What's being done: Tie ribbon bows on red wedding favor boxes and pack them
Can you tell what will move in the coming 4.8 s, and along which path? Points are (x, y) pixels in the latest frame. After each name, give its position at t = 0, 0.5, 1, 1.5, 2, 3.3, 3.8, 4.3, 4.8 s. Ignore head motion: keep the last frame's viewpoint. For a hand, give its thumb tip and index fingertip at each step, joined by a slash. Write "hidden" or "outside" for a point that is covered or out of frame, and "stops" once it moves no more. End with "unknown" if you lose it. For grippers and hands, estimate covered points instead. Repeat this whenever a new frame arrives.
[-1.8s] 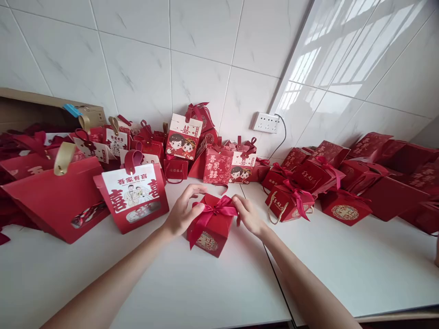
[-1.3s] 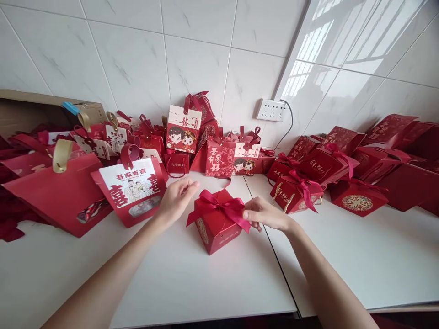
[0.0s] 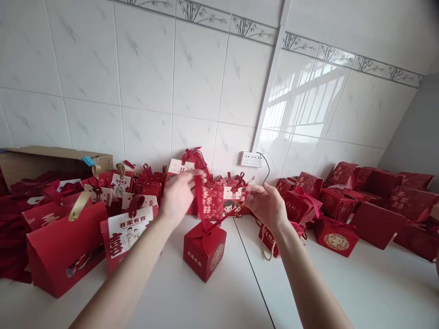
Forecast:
red favor box with ribbon: (204, 250) (205, 246) (214, 253) (215, 255) (210, 252) (217, 260) (222, 258) (222, 259) (221, 264)
left hand: (193, 177)/(196, 177) (215, 186)/(218, 168) (201, 194)/(203, 186) (208, 247)/(202, 248) (206, 236)/(191, 244) (203, 246)/(191, 256) (206, 247)/(196, 257) (210, 253)/(195, 263) (208, 256)/(194, 267)
right hand: (260, 184)/(250, 192) (234, 186)/(226, 173) (255, 196)/(263, 218) (234, 249)/(241, 248) (221, 249)/(231, 252) (236, 234)/(240, 247) (241, 244)/(251, 257) (238, 237)/(242, 257) (239, 259)/(250, 274)

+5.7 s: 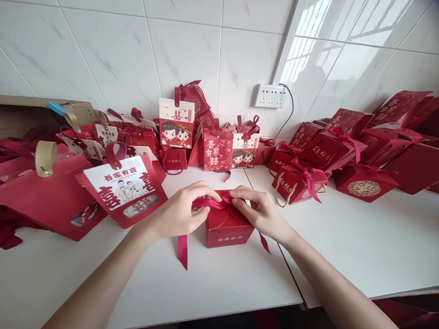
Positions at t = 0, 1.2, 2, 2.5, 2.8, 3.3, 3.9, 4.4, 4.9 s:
left hand: (209, 207)/(219, 205) (203, 208)/(206, 209) (235, 184)/(234, 185) (224, 199)/(225, 203) (231, 204)/(230, 206) (229, 197)/(234, 210) (228, 198)/(235, 209) (226, 197)/(231, 210) (222, 201)/(214, 212)
right hand: (232, 198)/(222, 204) (229, 200)/(227, 197) (229, 200)/(228, 206) (232, 200)/(240, 194) (234, 200)/(239, 198) (233, 198)/(234, 203) (236, 210)/(234, 212) (242, 207)/(237, 210) (244, 206)/(239, 206)

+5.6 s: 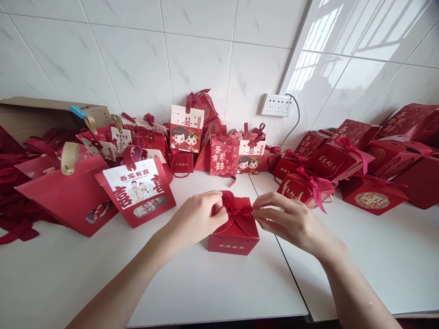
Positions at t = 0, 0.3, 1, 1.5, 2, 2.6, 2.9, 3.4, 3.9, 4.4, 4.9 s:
red favor box with ribbon: (233, 228) (232, 229) (231, 230) (230, 230) (231, 229) (233, 233) stops
left hand: (222, 210)/(213, 217) (228, 209)/(218, 216) (224, 207)/(212, 215) (223, 207)/(210, 216) (226, 213)/(210, 221) (224, 218)/(209, 220) (223, 219)/(211, 219) (220, 219)/(235, 221) (220, 219)/(243, 206) (220, 219)/(243, 212) (221, 219)/(242, 207)
right hand: (260, 216)/(254, 220) (250, 210)/(270, 231) (242, 217)/(257, 230) (253, 214)/(264, 229) (244, 216)/(256, 226) (253, 208)/(261, 213) (226, 212)/(231, 214) (239, 201)/(245, 209) (260, 202)/(263, 209) (236, 194)/(238, 194) (256, 196)/(260, 207)

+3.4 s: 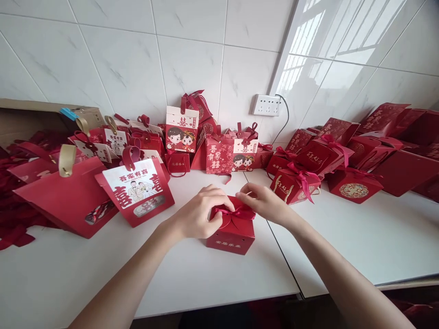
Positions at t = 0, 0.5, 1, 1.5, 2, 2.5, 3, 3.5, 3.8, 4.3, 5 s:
left hand: (218, 212)/(232, 214) (218, 212)/(239, 199) (218, 213)/(239, 206) (220, 213)/(238, 201) (220, 212)/(239, 200) (220, 213)/(240, 205) (220, 213)/(237, 201) (220, 212)/(239, 201) (220, 213)/(238, 201) (221, 213)/(239, 201) (225, 210)/(205, 217)
right hand: (236, 195)/(241, 203) (255, 195)/(257, 202) (232, 189)/(234, 190) (251, 190)/(255, 201) (243, 221)/(250, 221) (232, 214)/(245, 206) (234, 196)/(241, 197) (247, 205)/(251, 208) (250, 205)/(249, 205) (250, 211)/(252, 206) (244, 206)/(263, 224)

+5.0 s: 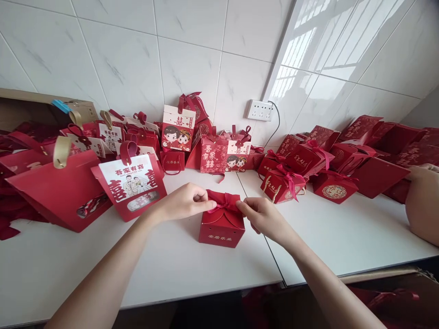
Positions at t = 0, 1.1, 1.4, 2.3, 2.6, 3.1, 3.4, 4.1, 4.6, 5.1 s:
red favor box with ribbon: (222, 221) (224, 228) (223, 230) (224, 224) (222, 226) (222, 225) (222, 225) (218, 217) stops
left hand: (217, 204)/(198, 210) (218, 208)/(211, 208) (218, 208)/(213, 212) (214, 194)/(195, 204) (217, 203)/(197, 209) (219, 203)/(206, 204) (219, 211)/(221, 192) (218, 205)/(219, 194) (223, 202)/(218, 201) (220, 202)/(225, 203)
right hand: (235, 200)/(252, 217) (235, 203)/(237, 209) (224, 213)/(219, 212) (255, 191)/(259, 212) (240, 208)/(251, 228) (252, 216)/(253, 232) (257, 218)/(245, 216) (211, 232)/(210, 253) (208, 252)/(213, 270) (240, 211)/(237, 212)

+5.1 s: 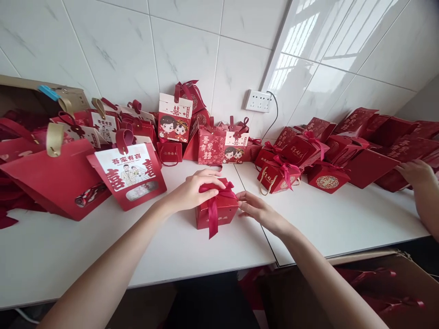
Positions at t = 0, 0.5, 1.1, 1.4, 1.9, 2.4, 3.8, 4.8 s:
left hand: (217, 191)/(222, 192) (217, 190)/(226, 192) (217, 191)/(225, 192) (217, 186)/(223, 183) (210, 190)/(192, 201) (202, 179)/(201, 181) (211, 182)/(206, 182) (208, 181)/(210, 181)
right hand: (237, 199)/(234, 201) (248, 212)/(243, 214) (229, 226)/(236, 245) (231, 253)/(239, 266) (225, 173)/(235, 189) (231, 181)/(237, 197) (235, 184)/(239, 199) (236, 186)/(239, 201)

